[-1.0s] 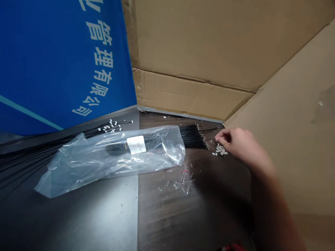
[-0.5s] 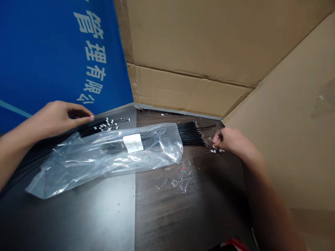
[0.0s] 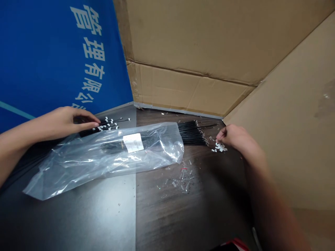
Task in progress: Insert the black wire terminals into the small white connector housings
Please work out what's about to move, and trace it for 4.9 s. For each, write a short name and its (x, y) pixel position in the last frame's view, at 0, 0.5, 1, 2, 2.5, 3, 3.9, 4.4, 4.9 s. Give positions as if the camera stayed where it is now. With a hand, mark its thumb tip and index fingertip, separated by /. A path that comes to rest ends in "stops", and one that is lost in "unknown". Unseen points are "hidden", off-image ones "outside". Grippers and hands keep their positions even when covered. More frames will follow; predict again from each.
thin black wire with metal terminal: hidden hidden (206, 123) (224, 110) hidden hidden (150, 166) (150, 160) (151, 171)
left hand: (104, 123)/(98, 123) (148, 167)/(153, 168) (151, 192)/(164, 196) (152, 192)/(162, 198) (153, 192)/(162, 197) (151, 190)/(159, 180) (147, 166)/(149, 168) (146, 164)/(144, 168) (151, 173)/(149, 177)
right hand: (216, 139)/(219, 139) (212, 136)/(214, 136) (207, 122)/(208, 123) (233, 108)/(232, 108) unknown

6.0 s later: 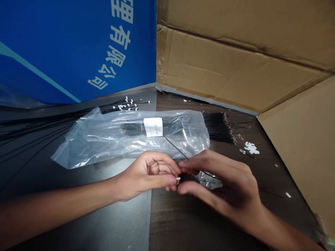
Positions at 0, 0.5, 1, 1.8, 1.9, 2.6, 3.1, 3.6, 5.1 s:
thin black wire with metal terminal: (187, 158) (196, 152) (188, 160) (184, 167) (182, 168) (182, 164) (182, 166) (182, 171) (184, 173)
small white connector housing: (178, 178) (177, 173) (177, 170) (173, 167) (171, 166) (172, 164) (175, 167) (177, 171) (176, 170)
left hand: (180, 182)/(181, 177) (181, 178)/(183, 171) (179, 174)/(181, 168) (176, 177)/(177, 166) (175, 178)/(177, 166) (176, 173)/(178, 162) (175, 168)/(179, 163) (179, 176)/(184, 169) (177, 175)/(182, 170)
right hand: (183, 185)/(182, 171) (202, 159)/(192, 145) (190, 166)/(187, 172) (188, 172)/(186, 181) (189, 172)/(185, 181) (190, 169)/(185, 172) (189, 172)/(183, 174) (185, 176)/(184, 181) (188, 179)/(188, 184)

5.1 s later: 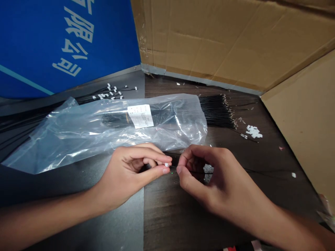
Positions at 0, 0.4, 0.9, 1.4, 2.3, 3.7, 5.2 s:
left hand: (169, 169)/(174, 164) (167, 166)/(168, 170) (165, 162)/(173, 160) (168, 165)/(170, 165) (166, 168)/(175, 170) (167, 173)/(171, 179) unknown
right hand: (181, 173)/(181, 180) (180, 172)/(179, 178) (181, 169)/(181, 176) (180, 169)/(180, 176) (178, 173)/(177, 181) (165, 177)/(175, 180) (258, 126)/(253, 130)

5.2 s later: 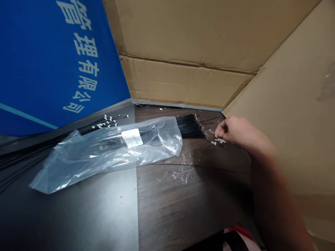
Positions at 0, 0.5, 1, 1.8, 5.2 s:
right hand: (222, 135)/(219, 138) (210, 133)/(214, 135) (213, 134)/(217, 135) (212, 143)/(217, 144) unknown

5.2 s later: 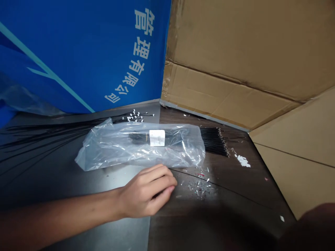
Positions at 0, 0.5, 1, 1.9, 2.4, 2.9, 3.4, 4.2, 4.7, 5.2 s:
thin black wire with metal terminal: hidden (171, 193) (174, 194) (175, 190) (179, 186) (200, 183) (214, 194) (176, 181) stops
left hand: (170, 184)/(178, 189) (175, 191)/(179, 185) (176, 193)/(179, 192) (175, 191)/(178, 191) (171, 186)/(177, 187) (164, 176)/(173, 179) (167, 189)/(181, 189) (170, 179)/(175, 180) (173, 176)/(175, 171) (174, 181)/(178, 179)

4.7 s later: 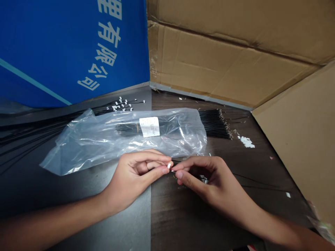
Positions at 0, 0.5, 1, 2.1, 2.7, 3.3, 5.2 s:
thin black wire with metal terminal: (175, 172) (176, 174) (177, 173) (177, 179) (177, 178) (177, 176) hidden
small white connector housing: (169, 165) (173, 171) (173, 170) (175, 179) (175, 178) (172, 173) hidden
left hand: (171, 169)/(172, 164) (173, 175)/(176, 173) (172, 174)/(176, 172) (171, 177)/(180, 180) (172, 177)/(180, 180) (170, 175)/(176, 179) unknown
right hand: (175, 174)/(172, 179) (172, 178)/(176, 187) (172, 178)/(176, 185) (177, 185)/(179, 190) (174, 183)/(179, 192) (174, 181)/(179, 186) (241, 136)/(242, 136)

